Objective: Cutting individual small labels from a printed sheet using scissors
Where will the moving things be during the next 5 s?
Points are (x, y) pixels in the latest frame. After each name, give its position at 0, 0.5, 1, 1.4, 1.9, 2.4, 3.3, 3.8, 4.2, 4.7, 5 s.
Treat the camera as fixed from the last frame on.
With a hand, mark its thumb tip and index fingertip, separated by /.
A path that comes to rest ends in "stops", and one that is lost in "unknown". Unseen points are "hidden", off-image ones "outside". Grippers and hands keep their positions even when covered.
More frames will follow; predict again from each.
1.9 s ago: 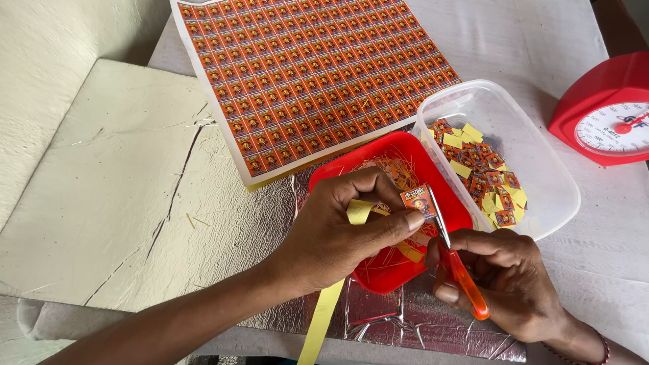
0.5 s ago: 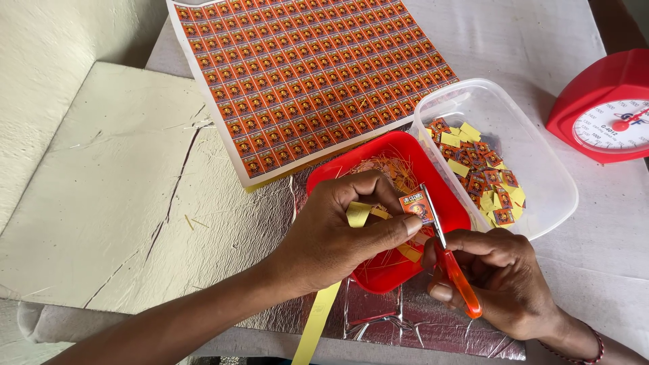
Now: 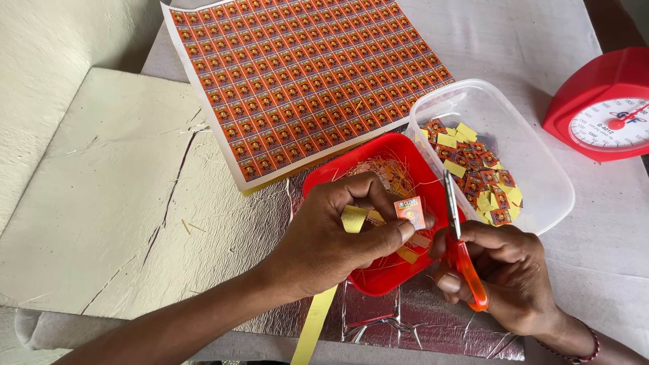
orange-handled scissors: (458, 243) (459, 245) (455, 254) (445, 257) (446, 262) (436, 268) stops
yellow-backed strip of labels: (323, 297) (330, 289) (330, 285) (329, 286) (325, 292) (322, 293) (321, 296) stops
small orange label: (410, 213) (413, 210) (407, 211) (398, 206) (396, 204) (394, 213) stops
left hand: (412, 228)/(388, 231) (407, 220)/(390, 214) (402, 210)/(397, 207) (398, 212)/(389, 202) (406, 215)/(388, 215) (404, 226)/(378, 227) (403, 228)/(378, 228) (404, 227)/(380, 229) (403, 227)/(383, 229) (404, 228)/(379, 227) (404, 232)/(377, 233)
right hand: (440, 281)/(438, 264) (443, 285)/(443, 257) (435, 289)/(432, 267) (430, 301)/(423, 268) (444, 313)/(419, 276) (428, 315)/(414, 276) (427, 309)/(416, 279) (425, 309)/(418, 279) (422, 307)/(417, 281) (419, 306)/(417, 279) (418, 309)/(418, 286)

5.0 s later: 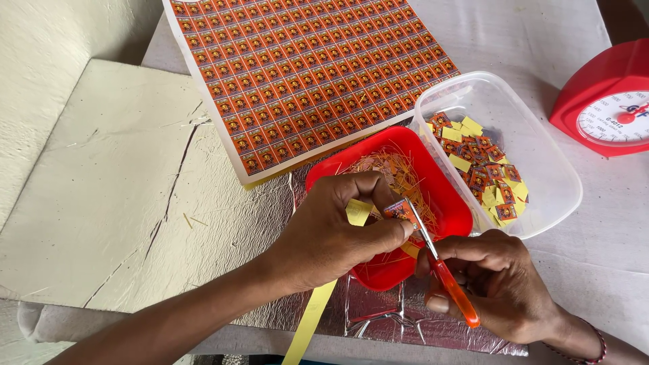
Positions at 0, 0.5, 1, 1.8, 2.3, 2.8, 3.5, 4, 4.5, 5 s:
orange-handled scissors: (438, 261) (437, 261) (438, 261) (466, 257) (517, 250) (556, 189) (536, 174) (484, 224) (414, 237) (523, 190)
yellow-backed strip of labels: (322, 293) (321, 295) (321, 295) (327, 294) (319, 317) (323, 316) (338, 296) (336, 290) (328, 300) (341, 276)
small orange label: (400, 211) (400, 214) (401, 214) (419, 214) (432, 251) (480, 187) hidden hidden hidden hidden
left hand: (409, 226)/(382, 228) (406, 231)/(383, 232) (408, 232)/(385, 231) (426, 229)/(400, 230) (441, 267)/(424, 255) (439, 250)/(437, 239) (398, 200)/(447, 190) (384, 186)/(442, 181) (382, 189)/(437, 183) (419, 242)/(437, 191)
right hand: (423, 304)/(423, 281) (424, 308)/(422, 280) (421, 305)/(425, 284) (441, 299)/(441, 273) (454, 275)/(476, 233) (499, 206)/(539, 206) (494, 195)/(523, 158) (445, 255)/(459, 204) (400, 244)/(399, 221) (472, 214)/(493, 170)

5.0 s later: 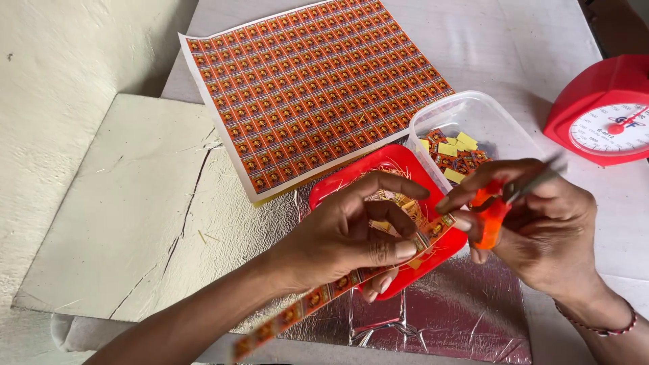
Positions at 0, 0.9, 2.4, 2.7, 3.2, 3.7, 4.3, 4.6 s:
orange-handled scissors: (504, 201) (462, 277) (444, 276) (443, 275) stops
yellow-backed strip of labels: (340, 284) (337, 265) (341, 283) stops
left hand: (408, 251)/(425, 204) (397, 227)/(413, 200) (404, 249)/(426, 214) stops
right hand: (459, 224)/(476, 183) (469, 323)/(442, 300) (441, 320)/(429, 296) stops

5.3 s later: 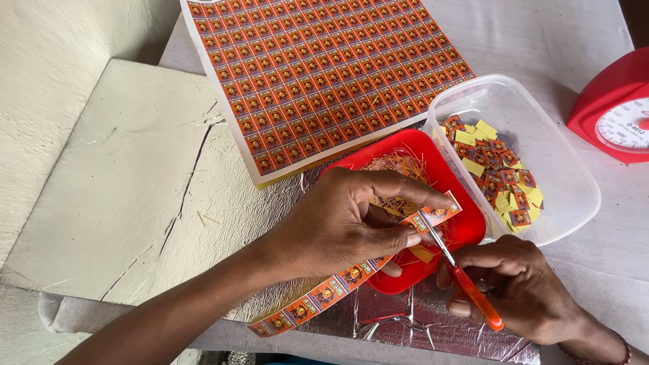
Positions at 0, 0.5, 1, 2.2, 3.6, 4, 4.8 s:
orange-handled scissors: (454, 266) (457, 268) (507, 232) (495, 171) (500, 215) (503, 230) (475, 239)
yellow-backed strip of labels: (353, 274) (335, 278) (427, 225) (342, 251) (312, 207) stops
small orange label: hidden (441, 194) (444, 178) (412, 172) (454, 149) (439, 179) (441, 189)
left hand: (426, 243)/(450, 204) (417, 232)/(453, 185) (431, 244)/(447, 175) (408, 184)/(415, 157) (456, 157)/(464, 138) (441, 182)/(425, 175) (440, 191)/(447, 179)
right hand: (448, 311)/(445, 294) (453, 312)/(448, 296) (459, 265)/(478, 224) (464, 196)/(479, 160) (457, 256)/(471, 226) (470, 269)/(464, 241) (446, 276)/(447, 244)

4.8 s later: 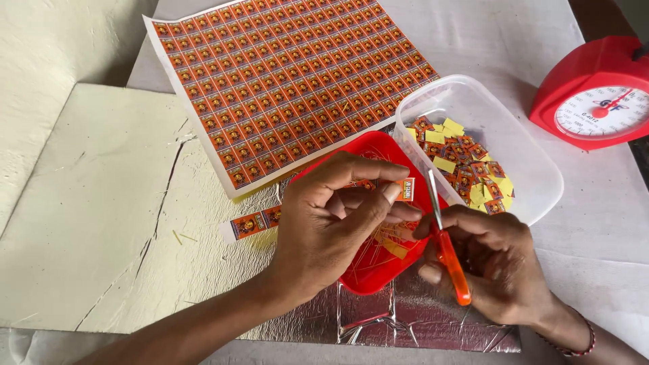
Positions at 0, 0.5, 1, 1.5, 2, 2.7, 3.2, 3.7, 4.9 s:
small orange label: (400, 190) (397, 184) (399, 189) (406, 193) (412, 200) (413, 202) (413, 202) (413, 200) (416, 209)
left hand: (398, 192)/(404, 179) (386, 188)/(375, 182) (395, 197)/(403, 173) (400, 200)/(398, 187) (405, 207)/(405, 190) (408, 208)/(406, 195) (407, 208)/(407, 192) (406, 208)/(407, 192) (413, 214)/(412, 202)
right hand: (417, 273)/(417, 242) (413, 272)/(418, 245) (410, 279)/(417, 245) (413, 277)/(409, 230) (413, 277)/(412, 229) (411, 272)/(413, 236) (410, 268)/(411, 228) (411, 268)/(413, 226) (413, 270)/(416, 234)

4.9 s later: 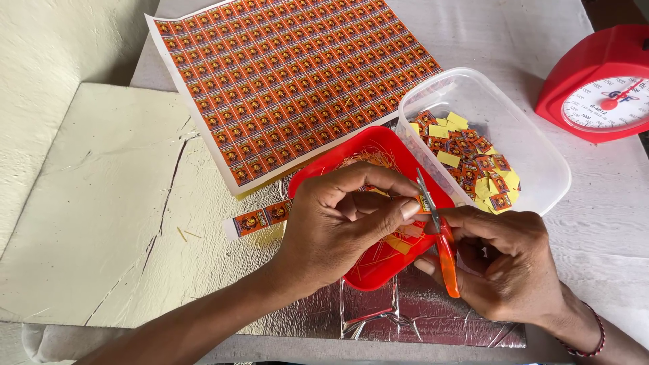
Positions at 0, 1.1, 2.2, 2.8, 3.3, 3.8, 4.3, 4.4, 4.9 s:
orange-handled scissors: (440, 230) (444, 224) (491, 212) (440, 227) stops
small orange label: (418, 204) (414, 197) (404, 187) stops
left hand: (415, 209)/(414, 197) (406, 204)/(409, 192) (405, 200)/(390, 175) (402, 199)/(392, 176) (401, 200)/(393, 178) (402, 200)/(391, 177) (404, 206)/(396, 180) stops
right hand: (415, 265)/(419, 229) (414, 259)/(415, 217) (445, 234)/(466, 204) (414, 263)/(431, 214) stops

